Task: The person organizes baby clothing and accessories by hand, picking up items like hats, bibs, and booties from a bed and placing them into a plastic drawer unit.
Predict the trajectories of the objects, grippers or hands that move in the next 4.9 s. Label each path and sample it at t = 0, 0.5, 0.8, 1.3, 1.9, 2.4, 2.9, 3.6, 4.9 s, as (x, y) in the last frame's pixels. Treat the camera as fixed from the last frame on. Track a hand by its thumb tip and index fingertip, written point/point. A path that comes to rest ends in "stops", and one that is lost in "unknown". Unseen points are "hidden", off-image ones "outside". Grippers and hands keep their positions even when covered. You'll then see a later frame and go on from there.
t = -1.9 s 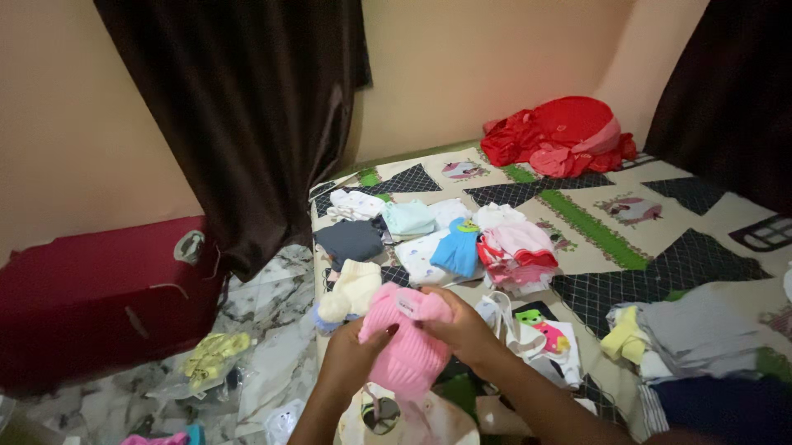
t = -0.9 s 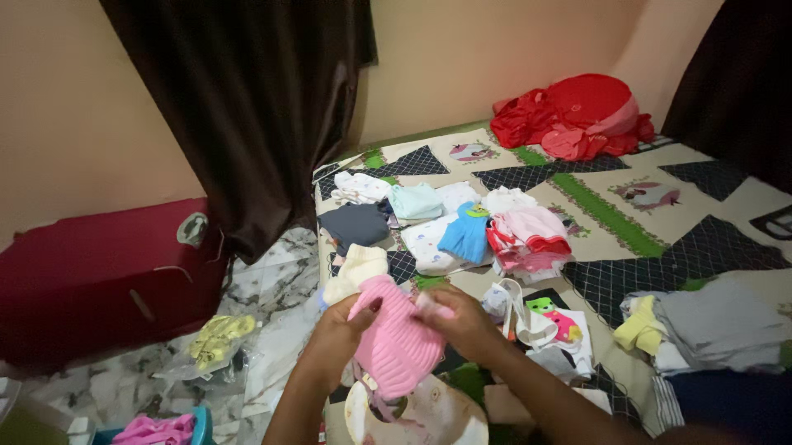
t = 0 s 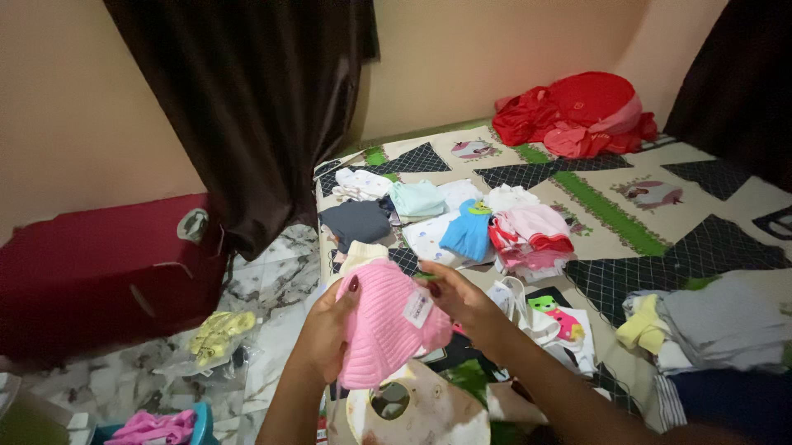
pink knitted pom-pom hat: (386, 319) (375, 304) (392, 307) (405, 335) (413, 328) (399, 317) (401, 319) (407, 325) (409, 323)
left hand: (354, 287)/(371, 278) (370, 306)/(364, 283) (368, 310)/(368, 282) (390, 337)/(385, 312) (418, 338)/(407, 328) (363, 312)/(376, 311) (362, 310)/(378, 295) (394, 329)/(395, 309) (393, 328)/(397, 318)
right hand: (441, 286)/(422, 273) (406, 332)/(402, 306) (407, 351)/(419, 317) (429, 343)/(425, 316) (435, 320)/(429, 313) (445, 303)/(435, 300) (450, 295)/(436, 285) (437, 304)/(433, 299) (436, 298)/(440, 292)

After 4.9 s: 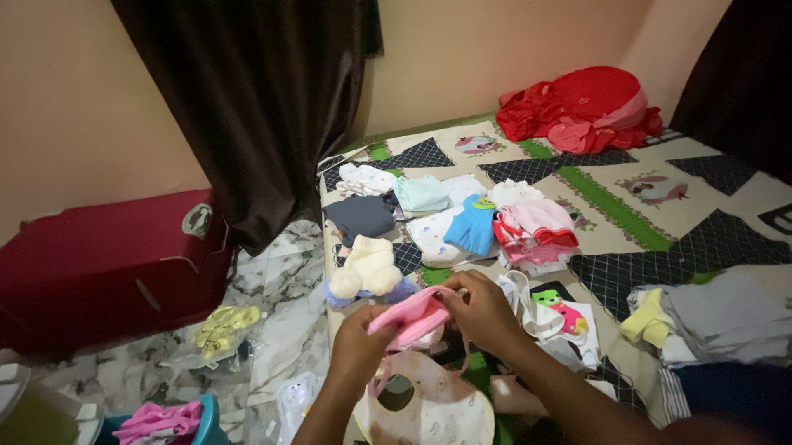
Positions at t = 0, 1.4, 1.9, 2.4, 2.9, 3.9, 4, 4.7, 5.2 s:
pink knitted pom-pom hat: (412, 318) (416, 330) (376, 313) (371, 324) (404, 358) (408, 372) stops
left hand: (396, 323)/(400, 313) (395, 309)/(409, 307) (338, 290)/(358, 290) (332, 306)/(352, 304) (382, 336)/(389, 344) (401, 363)/(398, 363) (390, 360)/(391, 370) (396, 348)/(392, 357) (401, 355)/(394, 359)
right hand: (439, 293)/(443, 287) (458, 284)/(443, 277) (431, 361)/(414, 335) (438, 299)/(424, 300) (437, 332)/(426, 332) (429, 334)/(419, 331) (418, 345)/(410, 345) (408, 361)/(400, 353) (415, 369)/(417, 368)

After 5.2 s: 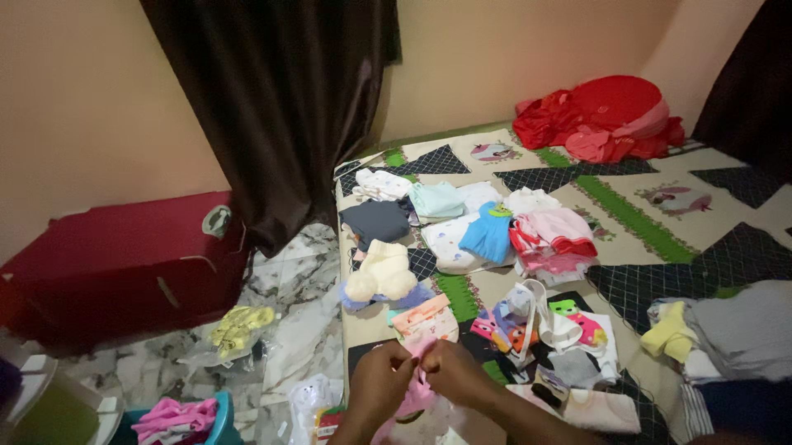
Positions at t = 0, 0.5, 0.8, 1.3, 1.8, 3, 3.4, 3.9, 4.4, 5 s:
pink knitted pom-pom hat: (416, 383) (408, 372) (413, 376) (406, 386) (412, 371) (398, 385) (394, 378) (387, 359) (337, 359) (372, 348)
left hand: (414, 361)/(406, 365) (393, 342)/(392, 350) (403, 349)/(399, 356) (404, 349)/(400, 356) (397, 343)/(393, 351) (397, 347)/(391, 350) (391, 343)/(387, 348) (416, 372)/(421, 346) (349, 324)/(362, 312) (359, 314)/(366, 313)
right hand: (427, 376)/(429, 375) (433, 380)/(437, 346) (435, 348)/(435, 348) (416, 371)/(415, 372) (455, 371)/(453, 348) (428, 402)/(422, 388) (407, 401)/(405, 370) (412, 352)/(402, 342) (390, 346)/(385, 293) (415, 307)/(421, 265)

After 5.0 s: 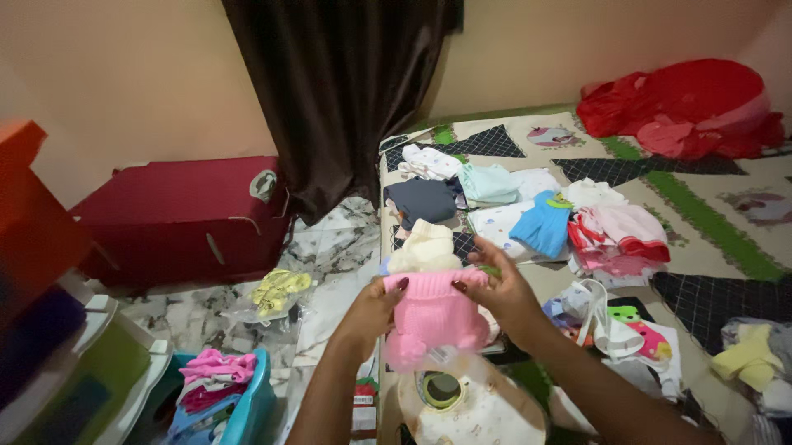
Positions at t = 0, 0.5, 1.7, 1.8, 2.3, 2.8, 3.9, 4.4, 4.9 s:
pink knitted pom-pom hat: (434, 316) (445, 304) (428, 205) (434, 200) (458, 193) stops
blue baby hat with sunflower: (542, 224) (542, 224) (542, 224) (545, 207) (507, 205) (477, 273) (500, 252) (482, 254) (475, 280)
left hand: (406, 285)/(413, 284) (417, 300)/(421, 293) (420, 247)/(416, 234) (425, 245)/(424, 231) (464, 240)/(450, 217) (455, 248)/(462, 239) (493, 269)/(493, 258) (437, 258)/(445, 242) (440, 246)/(461, 248)
right hand: (468, 283)/(477, 241) (469, 282)/(465, 283) (512, 234)/(514, 230) (528, 242)/(520, 229) (559, 181)/(554, 173) (517, 272)/(510, 242) (514, 251)/(501, 259) (536, 264)/(518, 255) (512, 268)/(490, 268)

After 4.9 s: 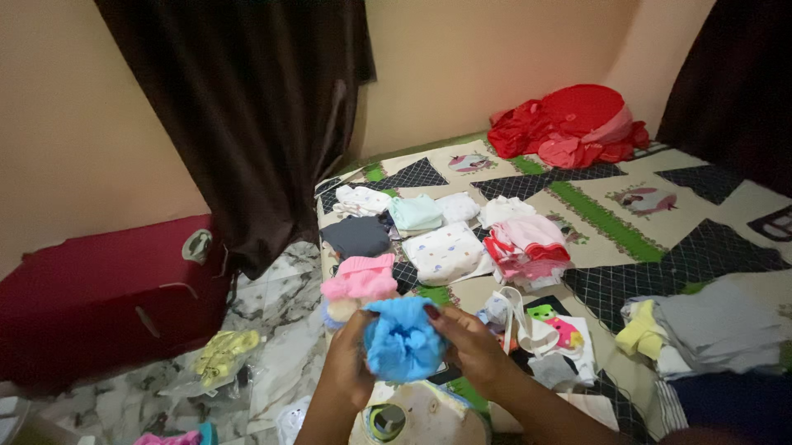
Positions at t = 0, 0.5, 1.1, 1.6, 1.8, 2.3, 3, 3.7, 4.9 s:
blue baby hat with sunflower: (402, 337) (419, 328) (416, 350) (410, 351) (400, 344) (398, 347) (397, 349) (381, 359) (395, 346)
left hand: (367, 310)/(388, 306) (383, 319)/(395, 312) (395, 335)/(391, 325) (391, 340)/(381, 352) (384, 329)/(376, 348) (388, 332)/(377, 343) (392, 335)/(386, 341) (376, 340)/(381, 352) (378, 335)/(388, 337)
right hand: (436, 317)/(418, 319) (464, 293)/(443, 296) (429, 346)/(428, 327) (441, 329)/(438, 319) (442, 311)/(442, 312) (423, 351)/(412, 326) (427, 366)/(410, 340) (420, 407)/(395, 374) (382, 404)/(396, 345)

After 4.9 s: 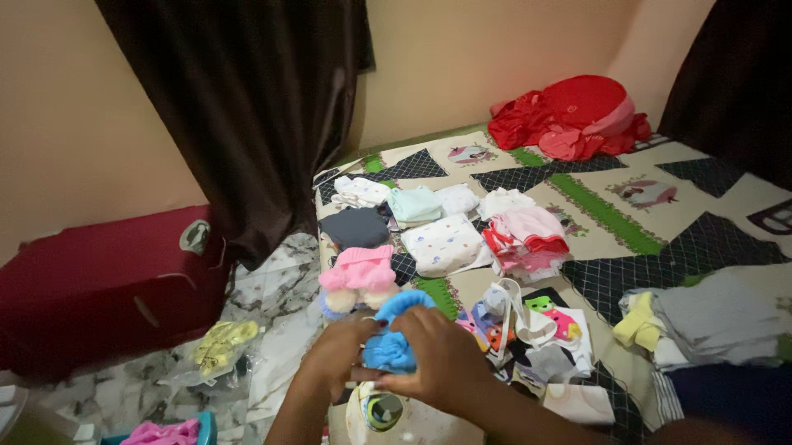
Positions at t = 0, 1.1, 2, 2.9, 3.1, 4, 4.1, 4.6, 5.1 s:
blue baby hat with sunflower: (395, 336) (403, 331) (397, 361) (380, 387) (376, 385) (418, 384) (415, 382) (421, 369) (407, 350)
left hand: (377, 326)/(387, 328) (386, 319)/(387, 338) (391, 333)/(395, 307) (384, 343)/(384, 341) (366, 333)/(370, 330) (412, 377)/(404, 377) (412, 361)/(394, 374) (404, 363)/(404, 368) (380, 314)/(365, 310)
right hand: (381, 393)/(395, 335) (411, 323)/(427, 303) (414, 323)/(415, 335) (404, 347)/(399, 315) (403, 354)/(398, 319) (436, 316)/(418, 333) (430, 315)/(414, 329) (420, 316)/(414, 319) (407, 329)/(404, 322)

